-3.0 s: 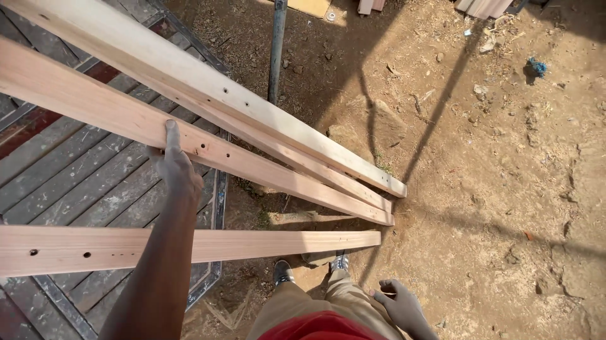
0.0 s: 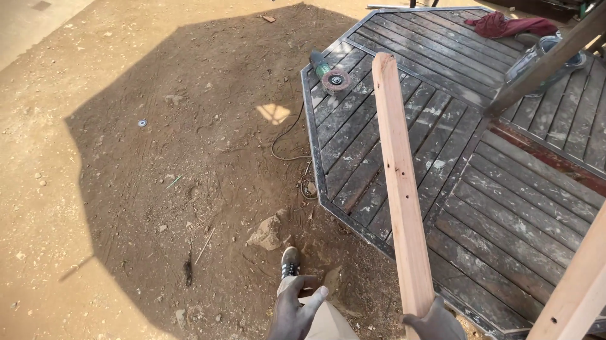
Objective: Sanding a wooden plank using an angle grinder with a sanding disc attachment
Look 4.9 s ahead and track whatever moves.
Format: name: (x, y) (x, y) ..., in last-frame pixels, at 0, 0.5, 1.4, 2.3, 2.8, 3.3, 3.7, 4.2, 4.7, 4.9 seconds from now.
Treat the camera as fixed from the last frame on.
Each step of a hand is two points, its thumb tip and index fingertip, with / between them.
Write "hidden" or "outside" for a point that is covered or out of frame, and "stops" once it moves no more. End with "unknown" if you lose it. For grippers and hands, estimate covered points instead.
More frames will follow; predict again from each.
pale wooden plank with drilled holes: (413, 269) (390, 198) (383, 163) (380, 153) (374, 130) (376, 131) (376, 131) (377, 140) (372, 124) (373, 124)
left hand: (325, 287)/(320, 282) (297, 170)/(297, 173) (243, 105)/(247, 115) (224, 63)/(228, 71) (278, 16)/(279, 25) (308, 9)/(307, 20) (347, 10)/(344, 24) (366, 30)/(378, 26) (360, 13)/(379, 6) (354, 12)/(373, 2)
right hand: (396, 315)/(435, 301) (371, 210)/(406, 201) (359, 170)/(389, 168) (336, 121)/(363, 126) (356, 59)/(378, 66) (336, 39)/(353, 60) (324, 24)/(330, 33) (318, 41)/(315, 60) (332, 56)/(313, 72) (334, 59)/(314, 74)

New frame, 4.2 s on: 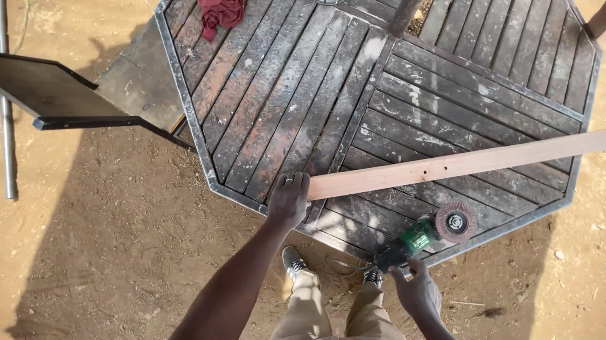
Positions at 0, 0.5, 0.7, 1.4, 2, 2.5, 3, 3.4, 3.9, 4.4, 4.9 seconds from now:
pale wooden plank with drilled holes: (502, 158) (459, 165) (457, 164) (458, 163) (458, 163) (458, 163) (458, 163) (458, 163) (458, 163) (458, 163) (446, 170)
green angle grinder with sanding disc: (418, 237) (418, 236) (420, 235) (406, 274) (396, 302) (324, 300) (309, 284) (346, 233) (346, 217) (286, 201) (220, 244)
left hand: (302, 196)/(305, 179) (246, 213)/(246, 184) (259, 224)/(243, 195) (368, 339)/(356, 314) outside outside/(275, 329) (251, 339)/(250, 321) (309, 298)/(303, 295) (351, 239)/(337, 230) (308, 218)/(273, 196) (232, 263)/(212, 248)
right hand: (390, 267)/(410, 260) (394, 237)/(417, 257) (390, 233)/(408, 254) (398, 289)/(385, 280) (391, 307)/(388, 296) (318, 286)/(313, 285) (305, 270)/(300, 271) (329, 235)/(327, 234) (325, 220)/(326, 216) (367, 209)/(359, 204) (411, 144)/(431, 136)

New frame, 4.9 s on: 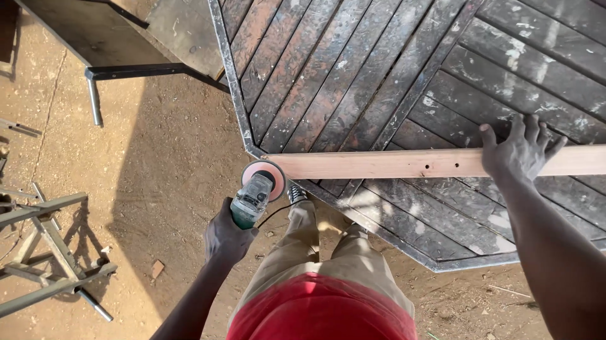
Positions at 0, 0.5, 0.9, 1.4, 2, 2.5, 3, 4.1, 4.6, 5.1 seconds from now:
pale wooden plank with drilled holes: (526, 161) (521, 164) (524, 164) (526, 162) (527, 161) (526, 161) (523, 163) (531, 160) (535, 161) (538, 154)
green angle grinder with sanding disc: (245, 212) (243, 205) (331, 195) (246, 203) (283, 200) (357, 186) (243, 212) (375, 210) (312, 200) (348, 186)
left hand: (255, 231)/(238, 214) (245, 223)/(232, 206) (324, 217)/(319, 186) (255, 221)/(239, 208) (305, 215)/(278, 201) (351, 191)/(342, 168) (253, 231)/(237, 216) (369, 221)/(374, 204) (320, 221)/(304, 200) (336, 194)/(331, 183)
right hand: (485, 125)/(518, 115) (483, 134)/(513, 112) (484, 136)/(510, 113) (484, 136)/(511, 112) (483, 136)/(511, 113) (484, 136)/(510, 113) (486, 138)/(511, 117) (485, 134)/(510, 113) (489, 145)/(509, 118) (584, 174)/(587, 131)

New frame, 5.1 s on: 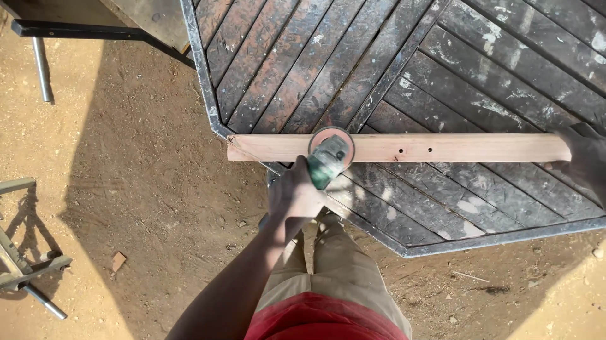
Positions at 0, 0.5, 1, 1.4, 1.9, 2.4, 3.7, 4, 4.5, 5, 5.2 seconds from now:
pale wooden plank with drilled holes: (502, 147) (439, 161) (376, 165) (373, 165) (374, 164) (376, 163) stops
green angle grinder with sanding disc: (320, 173) (220, 195) (202, 204) (150, 192) (283, 188) (176, 197) (245, 211) (197, 207) (286, 193) (303, 194) (313, 196)
left hand: (307, 181)/(302, 170) (228, 217)/(211, 198) (211, 226)/(191, 208) (168, 211)/(143, 199) (278, 207)/(260, 173) (190, 217)/(173, 204) (250, 226)/(235, 213) (212, 225)/(193, 213) (288, 210)/(273, 195) (296, 215)/(286, 190) (308, 215)/(302, 199)
right hand: (542, 166)/(546, 125) (478, 181)/(479, 141) (407, 187)/(413, 147) (393, 192)/(403, 125) (393, 188)/(404, 126) (396, 187)/(404, 126) (398, 188)/(406, 128) (393, 185)/(405, 132) stops

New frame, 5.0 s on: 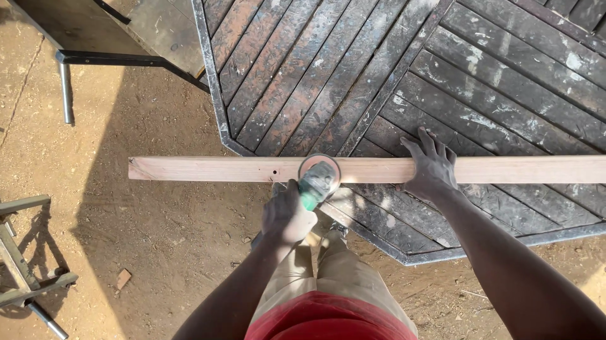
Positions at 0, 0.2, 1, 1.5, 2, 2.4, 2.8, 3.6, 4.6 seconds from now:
pale wooden plank with drilled holes: (379, 170) (381, 169) (382, 171) (383, 171) (391, 176) (389, 173) (398, 170) (410, 169) (433, 168)
green angle grinder with sanding disc: (310, 196) (319, 198) (279, 212) (318, 205) (252, 204) (369, 188) (294, 209) (323, 206) (376, 195)
left hand: (303, 216)/(294, 194) (315, 215)/(309, 201) (283, 230)/(270, 213) (321, 223)/(307, 199) (264, 222)/(247, 205) (345, 205)/(364, 179) (311, 227)/(290, 213) (339, 227)/(318, 212) (391, 212)/(369, 199)
right hand: (395, 191)/(403, 142) (395, 190)/(402, 141) (395, 192)/(402, 143) (395, 193)/(402, 144) (493, 192)/(514, 143) (480, 193)/(505, 143) (482, 186)/(504, 144) (543, 189)/(567, 142) (538, 186)/(573, 145)

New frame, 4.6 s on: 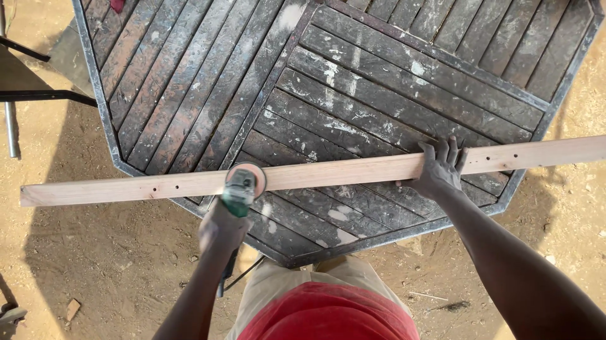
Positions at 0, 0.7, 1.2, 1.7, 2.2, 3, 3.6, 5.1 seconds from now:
pale wooden plank with drilled holes: (308, 175) (310, 177) (309, 175) (314, 179) (323, 174) (320, 174) (298, 182) (242, 185)
green angle grinder with sanding disc: (235, 203) (226, 226) (306, 212) (293, 221) (266, 223) (386, 194) (351, 203) (251, 233)
left hand: (245, 218)/(232, 208) (243, 241)/(226, 233) (303, 234)/(291, 208) (294, 237)/(284, 217) (281, 242)/(263, 222) (391, 212)/(370, 186) (355, 220)/(339, 198) (265, 250)/(247, 240)
right hand: (395, 184)/(421, 145) (394, 182)/(420, 145) (396, 183)/(420, 144) (395, 185)/(421, 146) (421, 190)/(424, 143) (569, 167)/(576, 123) (537, 187)/(546, 150) (464, 199)/(470, 161)

